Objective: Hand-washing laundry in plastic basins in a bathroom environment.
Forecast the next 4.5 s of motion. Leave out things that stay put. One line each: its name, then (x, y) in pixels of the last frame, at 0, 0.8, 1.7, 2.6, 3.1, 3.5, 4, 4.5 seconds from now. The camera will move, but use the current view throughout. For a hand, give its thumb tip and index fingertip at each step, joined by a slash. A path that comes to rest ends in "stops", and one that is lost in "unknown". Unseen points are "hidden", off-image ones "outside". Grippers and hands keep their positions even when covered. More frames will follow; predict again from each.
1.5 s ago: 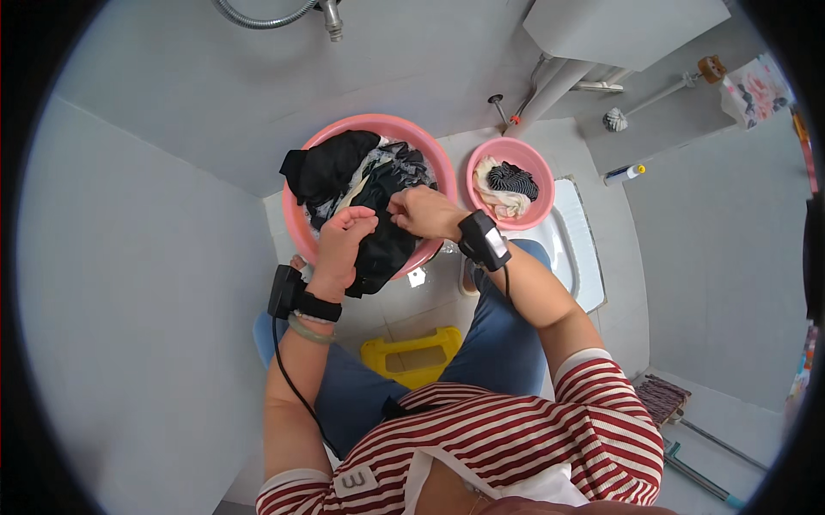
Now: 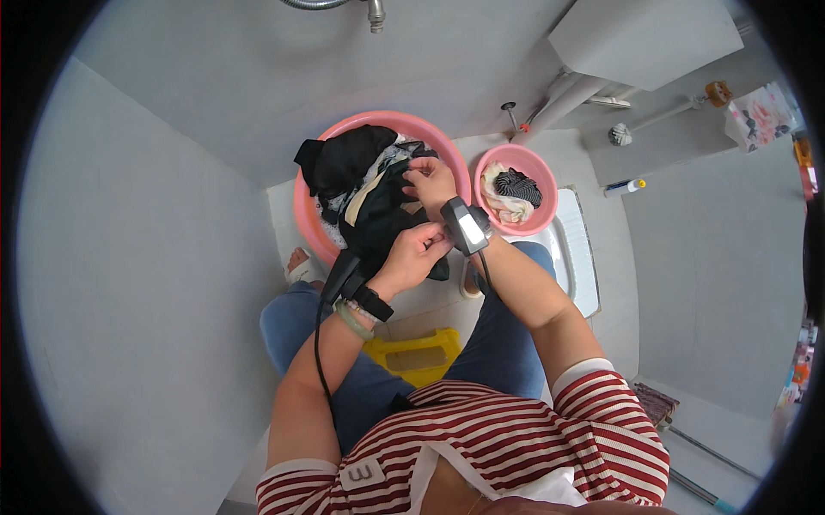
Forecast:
dark green garment: (384, 221) (392, 241) (390, 220) (381, 229) (383, 219) (389, 204) (393, 203) (400, 188)
left hand: (449, 244)/(452, 239) (385, 198)/(384, 194) (356, 172)/(372, 176) (370, 227)/(353, 202) (374, 254)/(366, 224) (380, 229)/(356, 185) (379, 227)/(356, 180) (367, 176)/(385, 186)
right hand: (405, 174)/(409, 167) (398, 218)/(388, 209) (401, 197)/(401, 169) (400, 245)/(386, 189) (387, 243)/(382, 213) (399, 191)/(398, 185) (403, 225)/(386, 190) (410, 181)/(415, 165)

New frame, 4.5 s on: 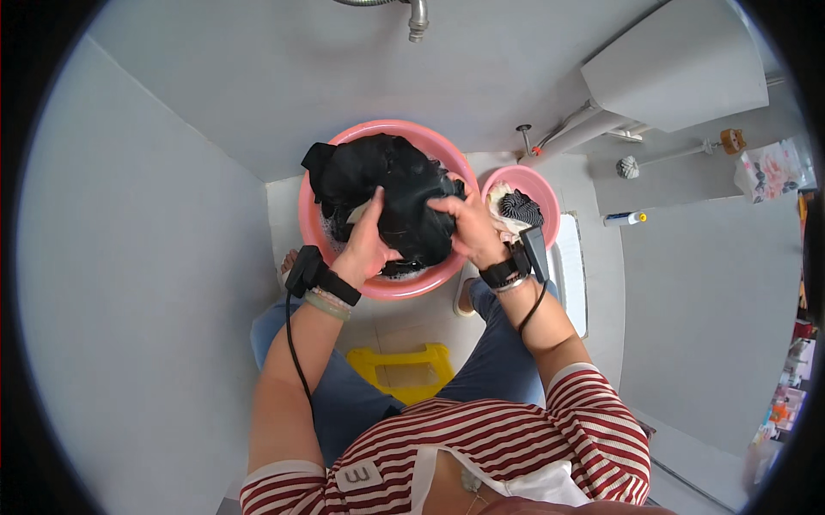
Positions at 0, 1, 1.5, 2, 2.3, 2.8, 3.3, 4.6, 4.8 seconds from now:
dark green garment: (415, 206) (423, 204) (395, 200) stops
left hand: (382, 190)/(398, 200) (417, 218)/(405, 192) (452, 227)/(452, 211) (459, 245)/(456, 234) (454, 246)/(456, 237) (433, 239)/(440, 234) (424, 244)/(433, 225) (434, 260)/(448, 247) (443, 263)/(443, 253)
right hand: (429, 203)/(436, 186) (440, 165)/(432, 164) (414, 123)/(426, 118) (399, 126)/(418, 106) (399, 132)/(412, 101) (387, 142)/(385, 120) (372, 131)/(370, 116) (360, 146)/(344, 122) (355, 156)/(335, 137)

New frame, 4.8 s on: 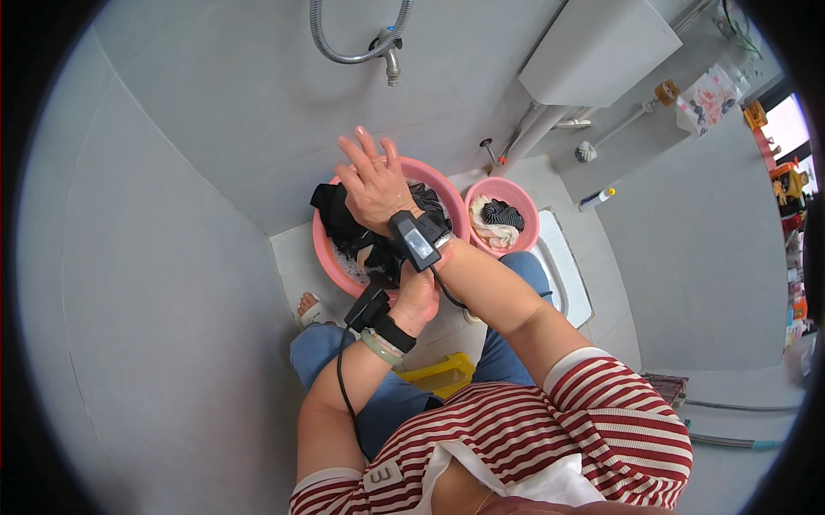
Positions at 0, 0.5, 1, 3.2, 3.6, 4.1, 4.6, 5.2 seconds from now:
left hand: (446, 252)/(444, 246) (453, 260)/(456, 249) (445, 249)/(456, 246) (444, 259)/(435, 238) (449, 257)/(436, 251) (423, 252)/(408, 244) (413, 249)/(404, 244) (449, 275)/(407, 222)
right hand: (360, 181)/(344, 167) (377, 160)/(385, 133) (391, 145)/(397, 131) (403, 158)/(408, 139) (396, 177)/(399, 159) (377, 189)/(381, 171) (383, 174)/(388, 161) (405, 160)/(414, 139)

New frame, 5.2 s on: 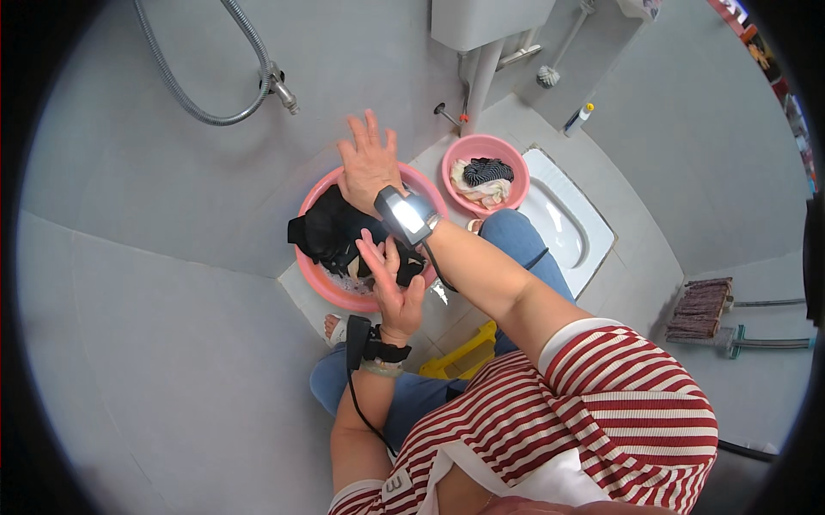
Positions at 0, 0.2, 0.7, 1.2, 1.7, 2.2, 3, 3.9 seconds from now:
left hand: (416, 272)/(359, 236) (422, 278)/(360, 236) (397, 261)/(347, 232) (375, 257)/(330, 239) (397, 271)/(369, 256) (366, 274)/(396, 248) (451, 325)/(454, 317) (451, 326)/(456, 290)
right hand: (345, 171)/(344, 148) (350, 174)/(350, 150) (334, 197)/(328, 178) (331, 204)/(325, 190) (318, 211)/(304, 190) (326, 308)/(300, 281) (381, 413)/(363, 414) (408, 421)/(404, 419)

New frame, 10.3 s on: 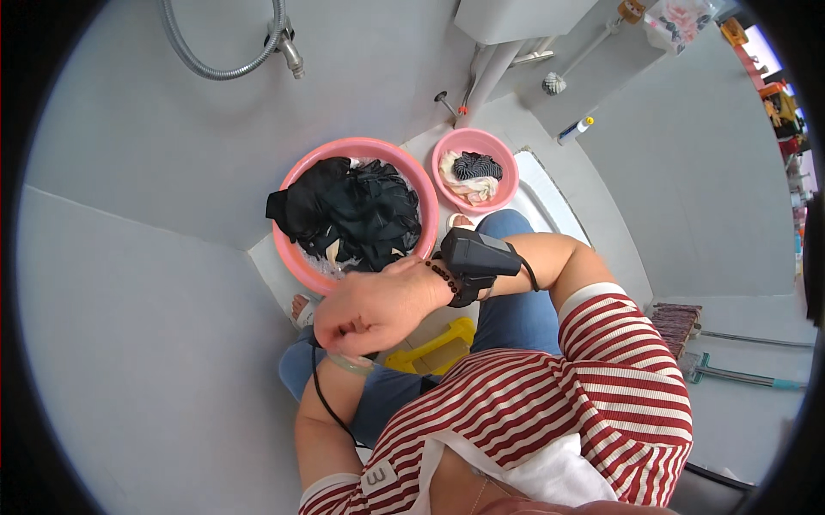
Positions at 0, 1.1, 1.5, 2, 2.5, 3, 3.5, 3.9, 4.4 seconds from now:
left hand: (388, 269)/(408, 257) (431, 259)/(415, 243) (415, 244)/(396, 228) (401, 235)/(385, 226) (402, 239)/(392, 227) (399, 243)/(393, 230) (393, 255)/(412, 208) (333, 232)/(394, 213) (396, 236)/(392, 231)
right hand: (345, 339)/(340, 334) (316, 174)/(314, 184) (321, 158)/(320, 169) (328, 145)/(328, 145) (332, 142)/(333, 143) (330, 136)/(331, 137) (328, 151)/(330, 151) (298, 248)/(298, 246) (328, 185)/(330, 176)

